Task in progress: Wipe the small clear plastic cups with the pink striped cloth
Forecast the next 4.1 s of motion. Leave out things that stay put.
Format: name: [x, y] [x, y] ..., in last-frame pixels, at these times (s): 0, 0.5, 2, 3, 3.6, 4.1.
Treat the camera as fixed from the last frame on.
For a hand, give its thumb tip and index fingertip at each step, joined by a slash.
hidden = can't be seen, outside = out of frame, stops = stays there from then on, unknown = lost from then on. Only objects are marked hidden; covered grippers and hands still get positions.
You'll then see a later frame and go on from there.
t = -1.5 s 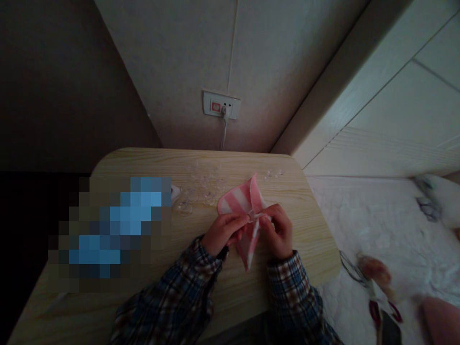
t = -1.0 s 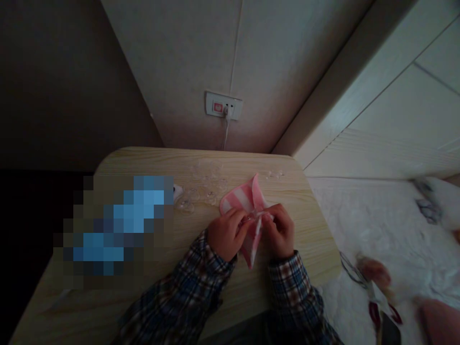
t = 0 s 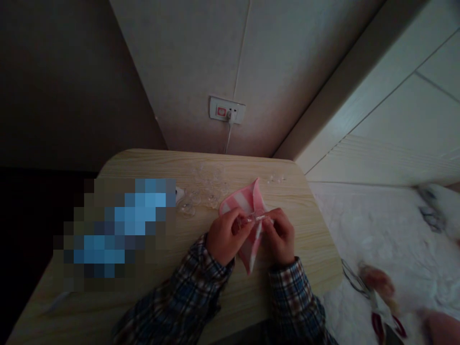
small clear plastic cup: [253, 219] [253, 222] [255, 222] [257, 220] [251, 210] [255, 217]
left hand: [253, 223]/[249, 224] [252, 225]/[250, 233] [252, 220]/[249, 237] [254, 223]/[255, 235] [248, 215]/[255, 217] [246, 220]/[253, 217]
right hand: [267, 222]/[262, 222] [266, 221]/[263, 223] [262, 224]/[260, 223] [269, 220]/[267, 218] stops

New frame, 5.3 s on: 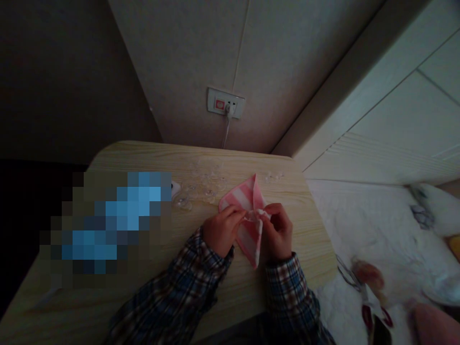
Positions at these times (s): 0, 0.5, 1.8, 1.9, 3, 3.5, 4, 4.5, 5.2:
right hand: [264, 216]/[266, 216] [255, 220]/[255, 220] unknown

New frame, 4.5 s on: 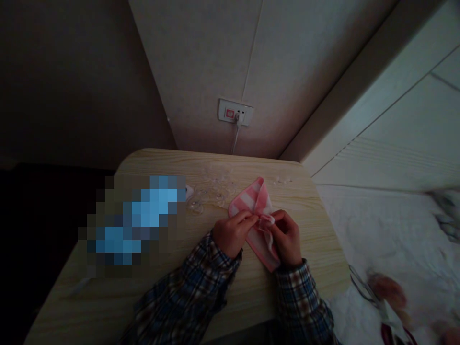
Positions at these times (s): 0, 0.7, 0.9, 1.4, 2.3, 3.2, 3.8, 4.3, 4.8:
pink and white striped cloth: [258, 217] [257, 218] [257, 218] [254, 227] [256, 226] [257, 229] [256, 234] [257, 223] [258, 216]
left hand: [253, 223]/[260, 219] [255, 222]/[260, 220] [254, 222]/[259, 220] [250, 220]/[257, 218] [255, 224]/[261, 220] [258, 225]/[263, 222] [260, 228]/[267, 226] [258, 225]/[259, 222] [256, 223]/[257, 220]
right hand: [267, 223]/[271, 224] [266, 225]/[270, 228] [267, 222]/[271, 227] [266, 222]/[262, 221] [272, 221]/[266, 219] [273, 223]/[274, 226] [272, 238]/[264, 222] [268, 227]/[269, 227] [276, 221]/[274, 212]

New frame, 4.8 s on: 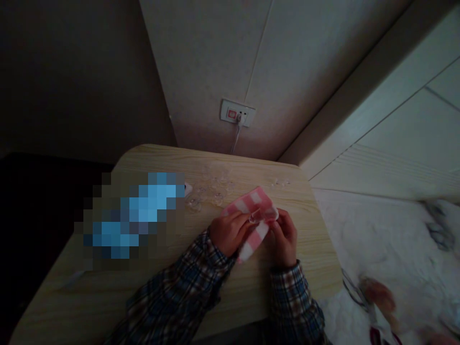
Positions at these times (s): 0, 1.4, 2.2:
small clear plastic cup: [257, 217] [255, 227] [259, 224]
left hand: [253, 223]/[254, 220] [256, 229]/[253, 234] [258, 226]/[256, 229]
right hand: [273, 222]/[271, 214] [268, 229]/[267, 230] [270, 227]/[269, 226]

